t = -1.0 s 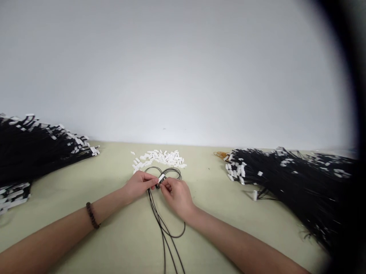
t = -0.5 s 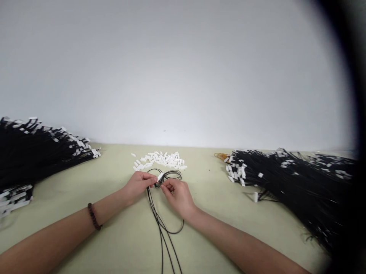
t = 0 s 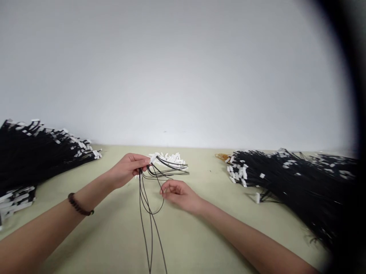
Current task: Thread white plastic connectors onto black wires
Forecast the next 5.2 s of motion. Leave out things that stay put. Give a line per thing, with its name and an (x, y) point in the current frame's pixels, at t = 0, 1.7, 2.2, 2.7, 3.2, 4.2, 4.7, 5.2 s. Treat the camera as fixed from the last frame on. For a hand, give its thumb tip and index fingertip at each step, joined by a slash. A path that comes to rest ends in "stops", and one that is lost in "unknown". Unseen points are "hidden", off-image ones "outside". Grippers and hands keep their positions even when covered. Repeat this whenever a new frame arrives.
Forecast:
black wire bundle with white connectors: (152, 183) (161, 186) (161, 194) (161, 193) (161, 194) (157, 186) (176, 205) (162, 188)
left hand: (149, 160)/(149, 167) (158, 181)/(156, 186) (161, 180)/(159, 187) (162, 182)/(161, 188) (162, 182)/(162, 188) (157, 172)/(156, 177) (161, 200)/(162, 205) (160, 186)/(157, 194)
right hand: (164, 197)/(162, 195) (237, 162)/(220, 172) (171, 192)/(169, 197) (170, 192)/(170, 197) (170, 192)/(169, 196) (170, 191)/(170, 195) (175, 177)/(167, 183) (156, 201)/(160, 206)

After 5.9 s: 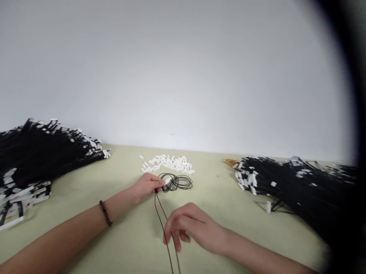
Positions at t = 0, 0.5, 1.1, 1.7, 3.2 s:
right hand: (174, 224)/(168, 245) (261, 242)/(241, 239) (169, 195)/(172, 202) (169, 195)/(170, 201) (174, 194)/(175, 200)

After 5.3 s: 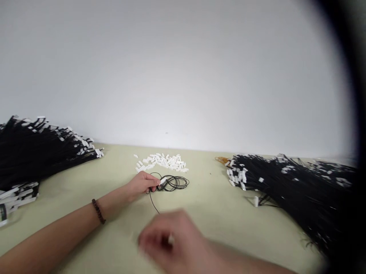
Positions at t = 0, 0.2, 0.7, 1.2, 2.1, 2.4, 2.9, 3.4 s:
black wire bundle with white connectors: (168, 184) (166, 186) (166, 185) (166, 185) (167, 185) (167, 185) (168, 186) (156, 158)
left hand: (162, 182)/(160, 189) (161, 179)/(159, 187) (162, 180)/(159, 189) (162, 182)/(160, 189) (163, 182)/(163, 189) (164, 182)/(163, 190) (166, 186)/(163, 197) (146, 148)/(147, 151)
right hand: (142, 270)/(135, 263) (167, 188)/(169, 193) (166, 190)/(167, 195) (168, 192)/(168, 196) (170, 192)/(170, 196) (169, 191)/(170, 195) (169, 192)/(171, 197) (170, 180)/(171, 188)

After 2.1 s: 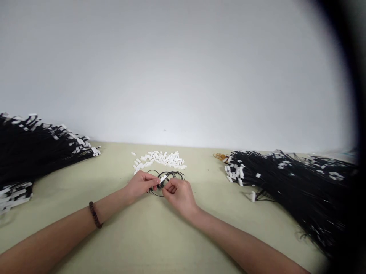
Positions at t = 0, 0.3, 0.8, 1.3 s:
black wire bundle with white connectors: (164, 182) (165, 182) (165, 183) (152, 155)
left hand: (161, 179)/(161, 186) (161, 180)/(161, 187) (163, 183)/(160, 194) (142, 145)/(144, 148)
right hand: (167, 189)/(168, 193) (167, 188)/(168, 191) (166, 189)/(168, 193) (166, 177)/(168, 185)

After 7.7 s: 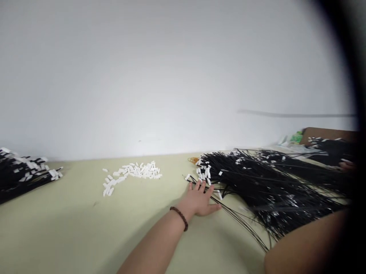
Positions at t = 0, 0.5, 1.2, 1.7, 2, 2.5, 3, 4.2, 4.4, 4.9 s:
black wire bundle with white connector: (230, 212) (227, 210) (218, 203) stops
black wire bundle with white connector: hidden hidden (154, 218) (145, 218) (136, 220) (151, 213) (119, 237) (114, 245) (112, 247) (112, 251)
left hand: (222, 207)/(214, 185) (209, 195)/(206, 181) (150, 153)/(156, 161) (146, 149)/(155, 154) (146, 147)/(152, 158) (134, 145)/(135, 148) (121, 188)/(121, 191) (119, 193)/(123, 200) (119, 198)/(123, 202) (120, 199)/(122, 206)

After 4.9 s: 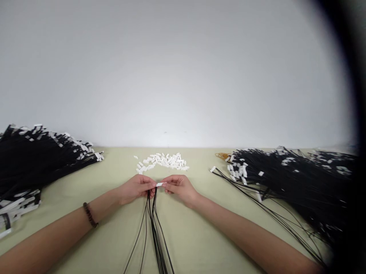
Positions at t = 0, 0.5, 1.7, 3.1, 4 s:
black wire bundle with white connector: (153, 228) (151, 228) (147, 224) (154, 224) (155, 231)
small white plastic connector: (160, 184) (161, 182) (154, 177) (158, 178) (162, 187)
left hand: (157, 184)/(158, 191) (156, 183)/(158, 187) (151, 177)/(152, 181) (154, 178)/(154, 183) (159, 186)/(157, 191)
right hand: (165, 185)/(162, 183) (163, 185)/(161, 181) (221, 129)/(214, 128) (167, 190)/(168, 196) (168, 191)/(169, 197)

